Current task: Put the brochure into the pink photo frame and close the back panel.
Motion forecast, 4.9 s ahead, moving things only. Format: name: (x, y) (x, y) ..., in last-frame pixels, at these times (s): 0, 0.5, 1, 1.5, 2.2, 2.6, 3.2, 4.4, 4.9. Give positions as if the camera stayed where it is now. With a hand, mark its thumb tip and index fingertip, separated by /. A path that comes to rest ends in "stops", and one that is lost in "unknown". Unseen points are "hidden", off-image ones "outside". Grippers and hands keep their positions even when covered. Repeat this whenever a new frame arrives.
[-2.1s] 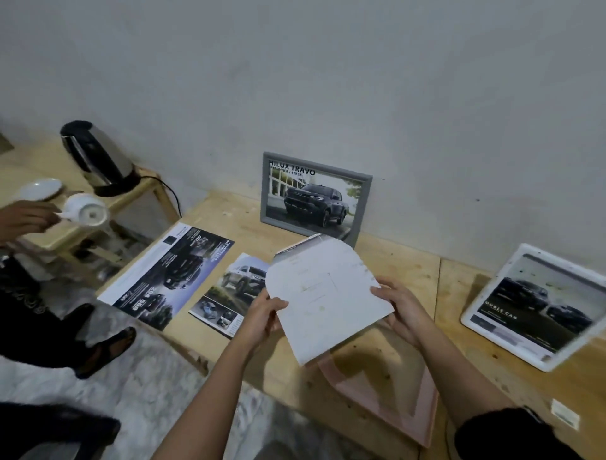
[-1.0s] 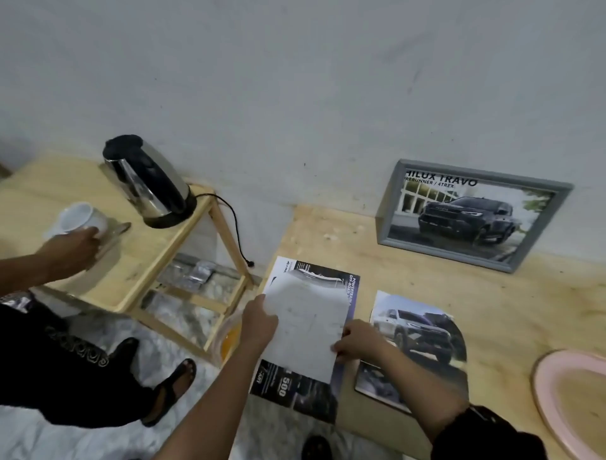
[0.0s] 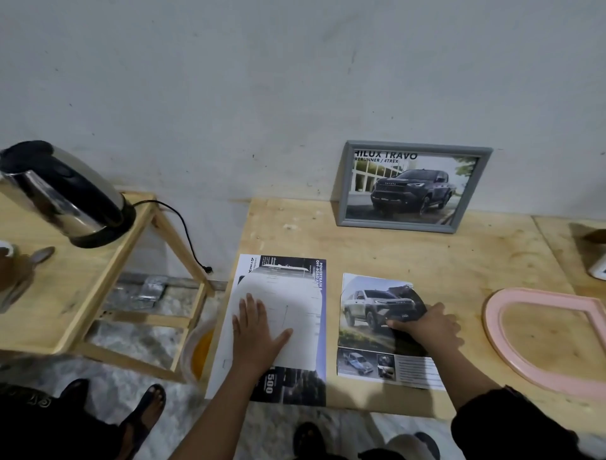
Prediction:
arch-shaped car brochure: (386, 330) (395, 333) (432, 323) outside outside outside outside outside outside
left hand: (293, 326)/(255, 294) (289, 325)/(268, 304) (329, 305)/(334, 309) (508, 256)/(502, 242) (555, 330)/(519, 308) (560, 358)/(531, 320) (562, 365)/(540, 327) outside outside
right hand: (388, 322)/(432, 317) (425, 322)/(433, 316) (447, 298)/(449, 292) (565, 305)/(553, 291) outside outside/(603, 344) (601, 377)/(594, 342) outside outside

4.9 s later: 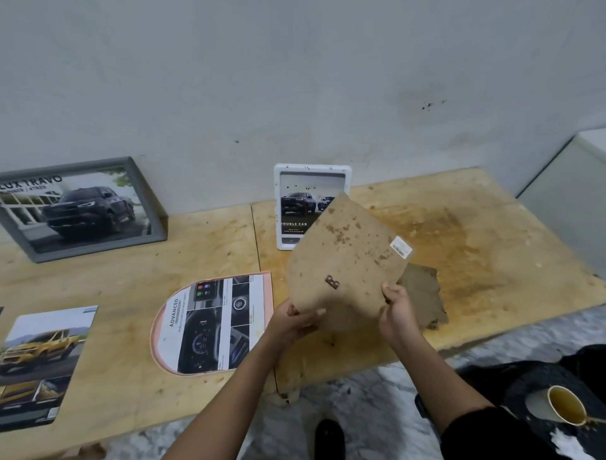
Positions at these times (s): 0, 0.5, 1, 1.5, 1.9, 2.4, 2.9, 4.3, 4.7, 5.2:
brown arched back panel: (346, 266) (256, 308) (225, 330) (231, 329) (227, 326) (228, 323) (229, 321) (232, 327) (234, 327) (232, 335)
left hand: (323, 313)/(319, 299) (207, 333)/(205, 317) (157, 341)/(156, 354) (155, 345)/(153, 338) (160, 348)/(149, 341) (168, 335)/(152, 328) (170, 333)/(154, 326) (200, 341)/(193, 295) (186, 337)/(182, 302) (151, 339)/(151, 317)
right hand: (380, 285)/(382, 289) (291, 325)/(290, 310) (252, 347)/(273, 353) (257, 343)/(275, 340) (259, 333)/(266, 329) (234, 354)/(265, 324) (240, 349)/(269, 322) (242, 331)/(220, 286) (250, 327)/(240, 297) (260, 320)/(260, 312)

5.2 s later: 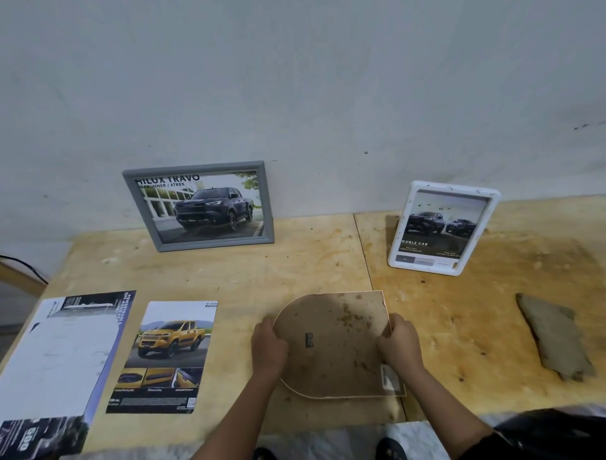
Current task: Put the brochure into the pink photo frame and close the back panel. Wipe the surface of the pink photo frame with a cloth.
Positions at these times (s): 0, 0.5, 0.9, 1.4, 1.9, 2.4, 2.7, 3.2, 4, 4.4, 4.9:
arch-shaped car brochure: hidden hidden hidden (337, 313) (335, 333) (333, 330) (335, 329) (340, 330) (335, 333) (335, 335) (328, 332)
pink arched photo frame: (336, 344) (332, 276) (327, 280) (339, 316) (336, 335) (330, 332) (330, 331) (333, 332) (336, 334) stops
brown arched back panel: (336, 344) (332, 277) (329, 289) hidden hidden hidden hidden hidden hidden hidden hidden
olive-brown cloth: (555, 336) (555, 336) (555, 336) (555, 336) (555, 336) (555, 336) (555, 332) (544, 326) (442, 330) (419, 338) (413, 294)
left hand: (277, 342)/(273, 318) (264, 274)/(262, 267) (266, 301)/(262, 294) (273, 324)/(279, 321) (279, 350)/(279, 337) (273, 355)/(270, 340) (275, 354)/(270, 340) (278, 354)/(274, 341) (282, 355)/(277, 341) (288, 365)/(280, 352) (301, 371)/(276, 328)
right hand: (384, 339)/(383, 330) (387, 255)/(391, 248) (398, 279)/(390, 268) (405, 319)/(399, 311) (397, 358)/(391, 346) (458, 342)/(454, 329) (529, 354)/(544, 341) (535, 353)/(544, 354) (440, 352)/(444, 355) (431, 339)/(419, 330) (422, 282)/(418, 281)

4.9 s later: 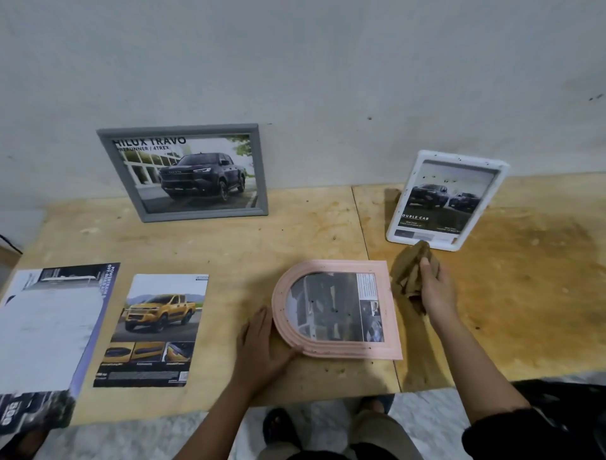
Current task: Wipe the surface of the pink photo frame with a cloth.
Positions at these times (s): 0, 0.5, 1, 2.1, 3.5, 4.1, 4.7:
olive-brown cloth: (411, 269) (378, 272) (341, 271) (252, 314) (328, 348) (353, 341) (357, 332)
left hand: (298, 346)/(270, 304) (303, 348)/(273, 304) (302, 344)/(274, 313) (291, 349)/(271, 320) (267, 301)/(265, 292) (280, 315)/(269, 295) (280, 320)/(268, 297)
right hand: (422, 258)/(417, 257) (362, 274)/(369, 262) (330, 279)/(335, 264) (270, 314)/(267, 310) (332, 358)/(322, 358) (361, 323)/(357, 337) (369, 317)/(356, 316)

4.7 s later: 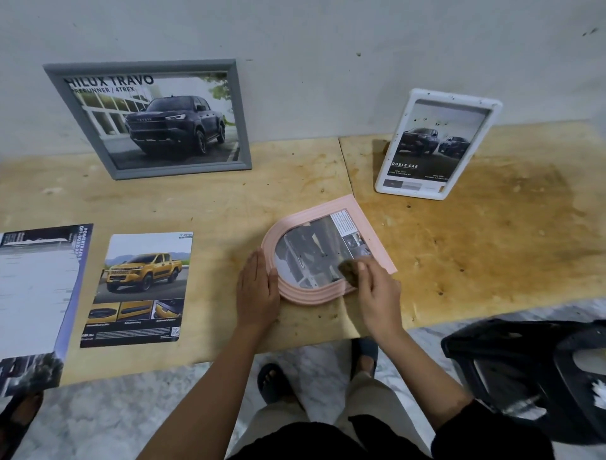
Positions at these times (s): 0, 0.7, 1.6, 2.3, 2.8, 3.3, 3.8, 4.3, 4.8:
olive-brown cloth: (352, 271) (321, 300) (395, 265) (380, 291) (353, 281) (333, 289) (310, 296) (321, 298) (330, 279)
right hand: (362, 262)/(349, 263) (324, 307)/(319, 306) (405, 259)/(396, 265) (399, 261)/(391, 267) (358, 282)/(356, 286) (340, 294)/(341, 299) (313, 301)/(313, 303) (325, 265)/(322, 272) (314, 297)/(295, 281)

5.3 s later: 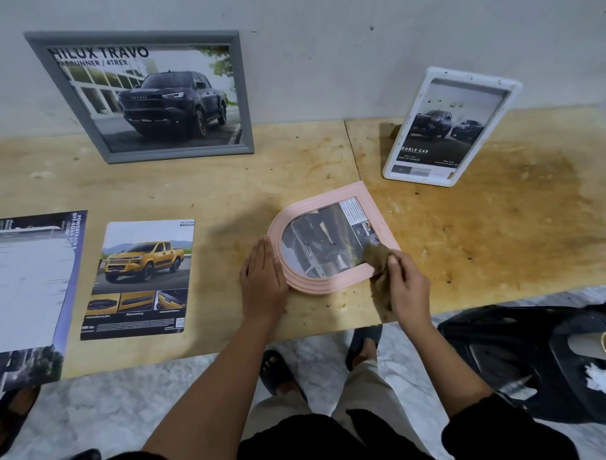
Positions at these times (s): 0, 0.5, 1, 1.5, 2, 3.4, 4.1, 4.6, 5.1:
arch-shaped car brochure: (329, 238) (332, 231) (329, 236) (329, 233) (327, 232) (329, 234) (321, 231) (314, 233) (334, 229)
olive-brown cloth: (379, 266) (333, 283) (393, 257) (400, 243) (390, 222) (367, 180) (360, 222) (348, 226) (325, 230)
left hand: (274, 260)/(265, 239) (274, 258)/(265, 238) (276, 261)/(268, 243) (275, 262)/(267, 244) (278, 258)/(269, 241) (277, 253)/(269, 244) (284, 253)/(278, 235) (288, 259)/(287, 243) (286, 262)/(285, 243)
right hand: (393, 258)/(384, 251) (311, 303)/(303, 282) (378, 273)/(374, 254) (386, 252)/(385, 233) (381, 237)/(377, 213) (386, 164)/(376, 160) (340, 220)/(339, 204) (327, 228)/(324, 211) (316, 244)/(301, 233)

